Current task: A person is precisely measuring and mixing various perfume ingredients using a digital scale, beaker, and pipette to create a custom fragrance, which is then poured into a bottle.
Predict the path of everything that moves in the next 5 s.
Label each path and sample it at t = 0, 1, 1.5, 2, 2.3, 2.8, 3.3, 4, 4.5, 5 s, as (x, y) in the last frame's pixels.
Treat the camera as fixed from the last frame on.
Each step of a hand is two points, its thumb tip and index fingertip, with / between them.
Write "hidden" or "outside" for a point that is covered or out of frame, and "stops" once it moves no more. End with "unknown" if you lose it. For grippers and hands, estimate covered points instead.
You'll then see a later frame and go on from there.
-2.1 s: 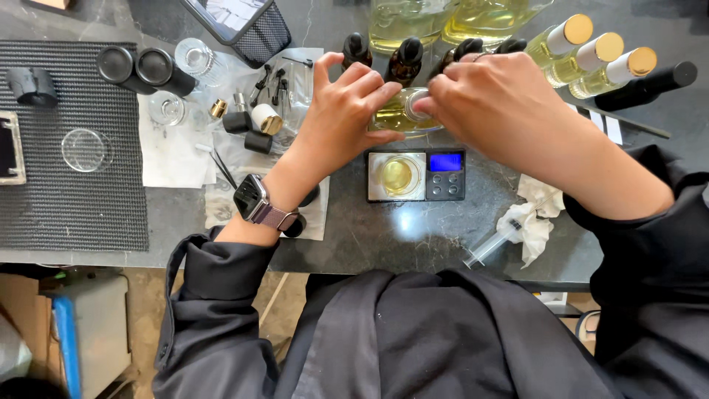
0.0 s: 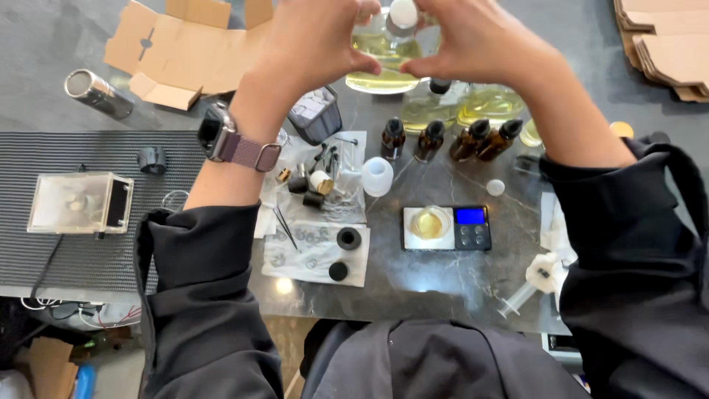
glass oil bottle with white cap: (385, 55) (373, 105) (366, 110) stops
clear glass bottle of pale liquid: (430, 109) (429, 102) (441, 126) (456, 156) (430, 175) (438, 180) stops
small black bottle cap: (440, 85) (436, 82) (454, 106) (479, 137) (447, 167) (447, 168) (448, 172) (457, 173) (453, 174) (489, 191)
left hand: (375, 71)/(352, 33) (368, 118)/(358, 51) (372, 137)/(355, 78) (449, 176)/(450, 87) (426, 194)/(430, 137) (431, 203)/(422, 161) (427, 198)/(422, 159) (422, 198)/(425, 162) (428, 199)/(426, 162) (430, 200)/(427, 161)
right hand: (400, 73)/(399, 26) (417, 108)/(413, 65) unknown

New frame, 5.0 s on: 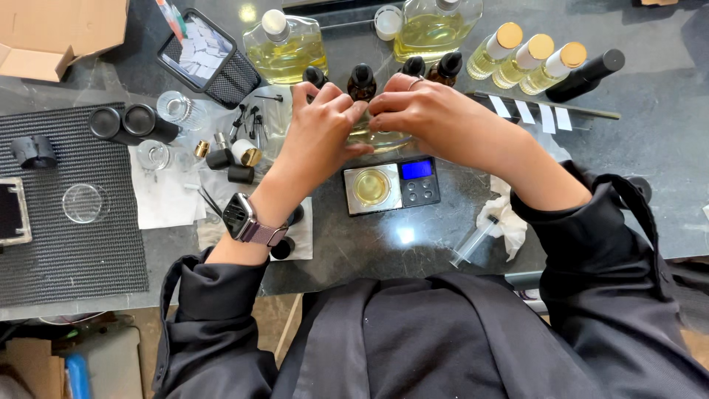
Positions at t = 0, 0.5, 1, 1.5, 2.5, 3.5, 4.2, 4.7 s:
small black bottle cap: (431, 139) (469, 150) (471, 166) stops
plastic syringe with needle: (473, 241) (473, 241) (470, 251) outside (395, 90) (410, 71) (453, 54) (464, 124)
right hand: (402, 119)/(373, 131) (477, 166)/(476, 148) (477, 252)/(470, 248) outside (398, 72)/(375, 83) (424, 45)/(390, 77) (497, 33)/(425, 82) (499, 128)/(435, 164)

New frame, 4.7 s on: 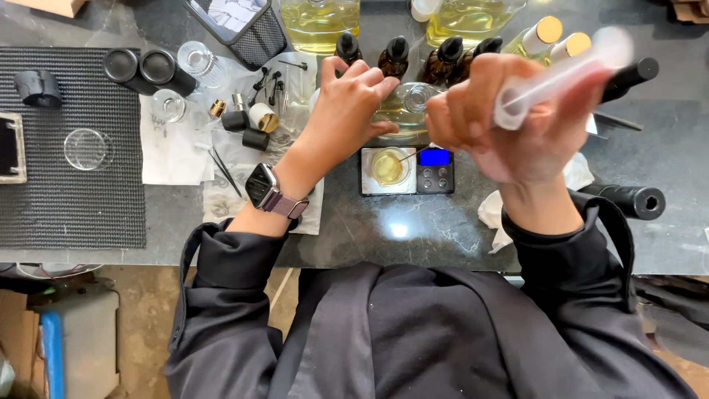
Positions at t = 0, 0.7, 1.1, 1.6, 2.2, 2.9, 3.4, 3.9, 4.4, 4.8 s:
plastic syringe with needle: (521, 98) (466, 108) (459, 112) (455, 128) (460, 132) (440, 92) (429, 68) (422, 94) (440, 61) (451, 76)
right hand: (588, 87)/(490, 133) (501, 110)/(444, 146) (486, 77)/(453, 147) (473, 107)/(443, 121) (466, 112)/(444, 112) unknown

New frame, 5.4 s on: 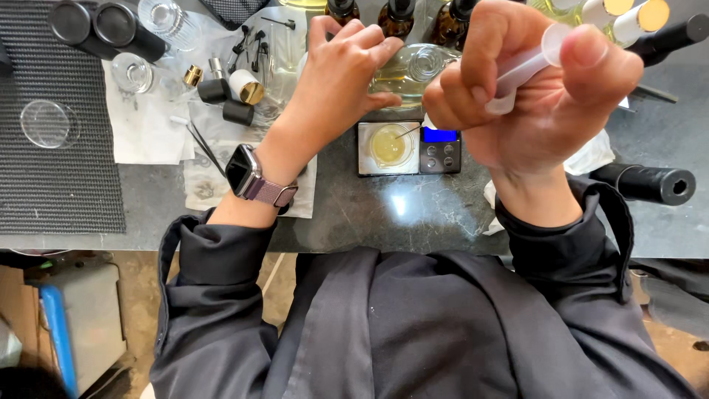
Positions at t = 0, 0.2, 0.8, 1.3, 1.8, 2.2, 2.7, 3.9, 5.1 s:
plastic syringe with needle: (510, 83) (501, 83) (505, 87) (680, 91) (684, 19) outside outside (578, 22) (604, 20)
left hand: (399, 106)/(397, 41) (399, 107)/(397, 42) (399, 107)/(397, 46) (398, 107)/(394, 47) (400, 109)/(395, 34) (329, 101)/(293, 21) (285, 153)/(249, 101) (334, 177)/(314, 144) (336, 174)/(317, 141)
right hand: (569, 41)/(491, 90) (545, 51)/(485, 79) (527, 63)/(501, 68) outside/(672, 91) outside/(670, 13) outside outside outside/(539, 27) outside/(559, 42)

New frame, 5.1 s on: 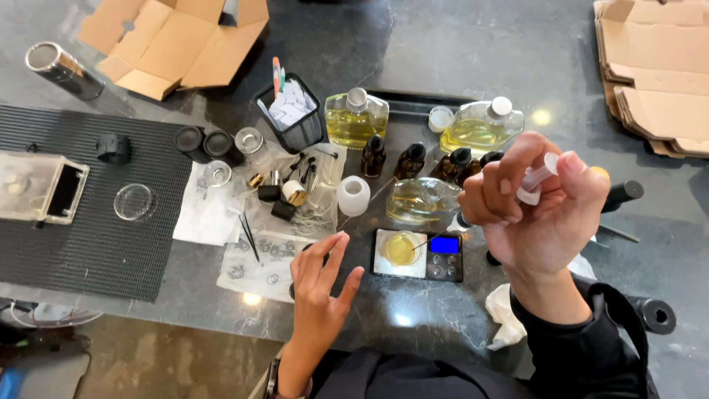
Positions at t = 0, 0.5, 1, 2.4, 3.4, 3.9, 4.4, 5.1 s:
plastic syringe with needle: (532, 186) (530, 185) (513, 196) (501, 199) (564, 189) (487, 264) (454, 295) (454, 295)
left hand: (358, 270)/(347, 242) (357, 269)/(345, 240) (348, 275)/(337, 245) (350, 276)/(338, 247) (376, 293)/(365, 263) (391, 285)/(367, 246) (410, 285)/(375, 238) (413, 274)/(385, 237)
right hand: (565, 159)/(512, 194) (565, 160)/(512, 195) (540, 175)/(491, 206) (518, 179)/(486, 210) (513, 190)/(559, 199) (455, 345)/(455, 334) (458, 288)/(455, 281) (494, 264)/(492, 262)

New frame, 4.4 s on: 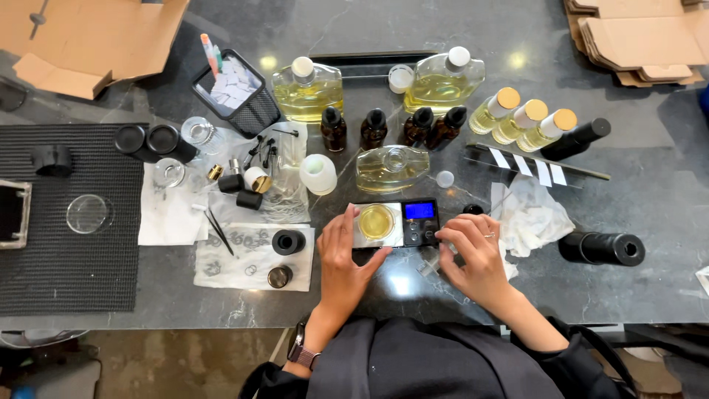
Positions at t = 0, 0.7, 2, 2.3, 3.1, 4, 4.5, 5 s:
small glass beaker: (376, 223) (373, 222) (203, 277) (217, 277) (183, 276) outside outside outside
small white stir bar: (199, 207) hidden hidden hidden (180, 279) outside outside outside
left hand: (392, 248)/(350, 206) (395, 236)/(361, 204) (209, 296)/(217, 259) (221, 300)/(229, 261) (193, 293)/(193, 255) outside outside outside
right hand: (439, 243)/(436, 237) (472, 214)/(470, 213) (216, 212)/(219, 207) (235, 209)/(237, 206) (192, 287)/(184, 280) outside outside (10, 250)/(3, 245)

